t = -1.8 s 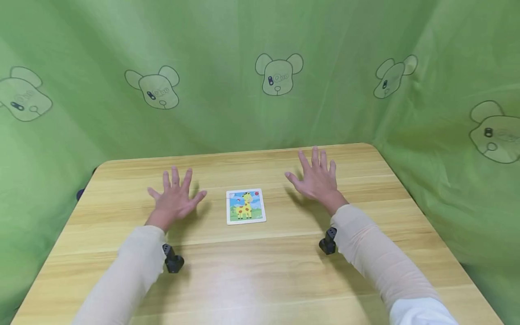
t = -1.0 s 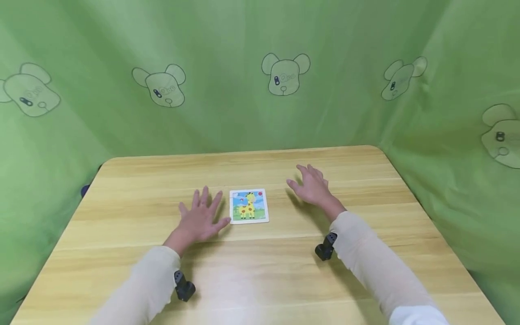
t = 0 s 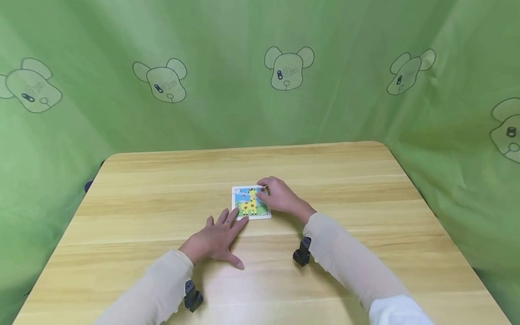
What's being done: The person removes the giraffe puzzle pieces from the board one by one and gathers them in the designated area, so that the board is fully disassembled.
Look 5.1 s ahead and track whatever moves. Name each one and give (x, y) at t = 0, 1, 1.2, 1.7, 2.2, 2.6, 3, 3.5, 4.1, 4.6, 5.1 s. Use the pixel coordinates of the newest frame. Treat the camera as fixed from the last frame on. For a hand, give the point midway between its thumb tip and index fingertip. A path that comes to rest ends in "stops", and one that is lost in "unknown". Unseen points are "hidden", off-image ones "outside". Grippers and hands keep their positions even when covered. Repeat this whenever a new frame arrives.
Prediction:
light blue sky corner puzzle piece: (241, 193) (239, 194) (239, 193) (239, 193) (239, 193) (239, 193) (239, 194) (239, 194) (239, 193) (240, 190) (251, 188)
right hand: (269, 189) (252, 194) (252, 194) (252, 194) (252, 194) (252, 194) (252, 195) (251, 193) (250, 193) (251, 190) (261, 188)

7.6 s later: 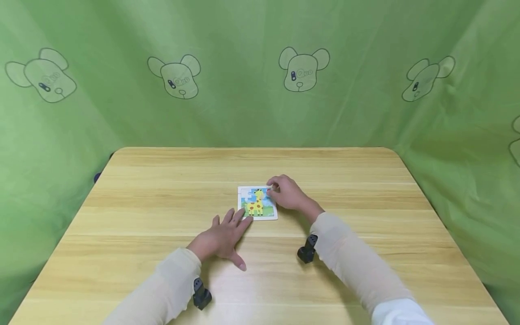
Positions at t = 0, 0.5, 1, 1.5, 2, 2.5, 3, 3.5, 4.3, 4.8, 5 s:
right hand: (279, 188) (264, 192) (262, 194) (261, 195) (261, 194) (261, 194) (262, 193) (266, 191) (266, 191) (266, 190) (270, 188)

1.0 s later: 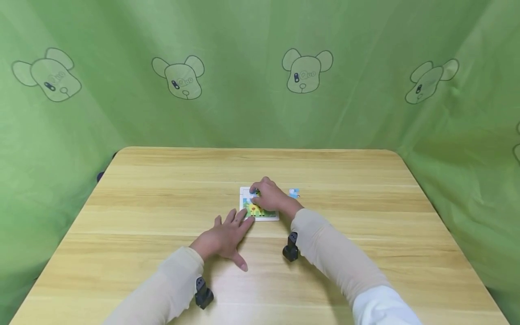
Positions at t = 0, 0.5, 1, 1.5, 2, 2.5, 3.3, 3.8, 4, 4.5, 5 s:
giraffe head puzzle piece: (255, 192) (255, 193) (255, 194) (255, 193) (255, 194) (257, 194) (258, 194) (259, 193) (263, 191) (283, 191) (302, 190)
right hand: (264, 195) (264, 196) (263, 195) (263, 195) (264, 194) (268, 192) (268, 192) (268, 191) (272, 188) (294, 189) (314, 187)

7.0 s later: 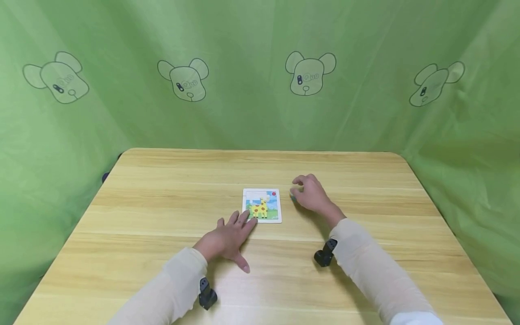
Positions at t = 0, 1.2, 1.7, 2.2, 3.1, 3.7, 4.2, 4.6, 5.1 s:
corner puzzle piece with red dot: (272, 195) (273, 198) (272, 198) (272, 197) (272, 196) (273, 194) (291, 188) (311, 188) (330, 191)
right hand: (304, 186) (281, 200) (280, 200) (280, 200) (280, 197) (283, 192) (303, 185) (323, 185) (342, 187)

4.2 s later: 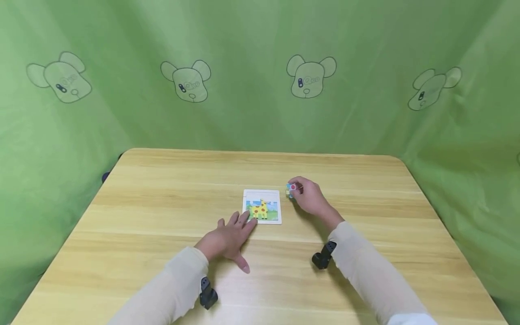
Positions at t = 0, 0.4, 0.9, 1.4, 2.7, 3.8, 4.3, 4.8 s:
corner puzzle piece with red dot: (291, 190) (311, 190) (329, 193) (334, 196) hidden (332, 197) stops
right hand: (303, 187) (323, 186) (341, 189) (345, 193) (339, 187) (298, 185) (280, 193) (269, 200)

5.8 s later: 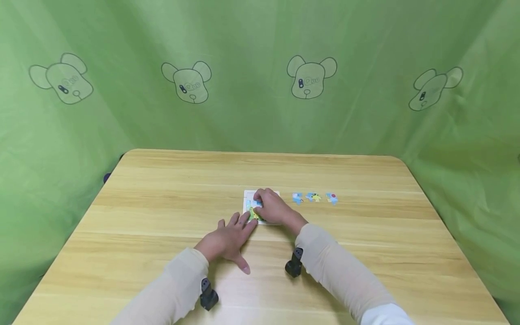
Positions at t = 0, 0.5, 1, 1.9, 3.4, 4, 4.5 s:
blue and yellow giraffe tail puzzle piece: (254, 206) (254, 207) (252, 205) (273, 208) (300, 208) stops
right hand: (267, 204) (266, 203) (265, 200) (288, 203) (314, 205) (315, 204) (308, 202)

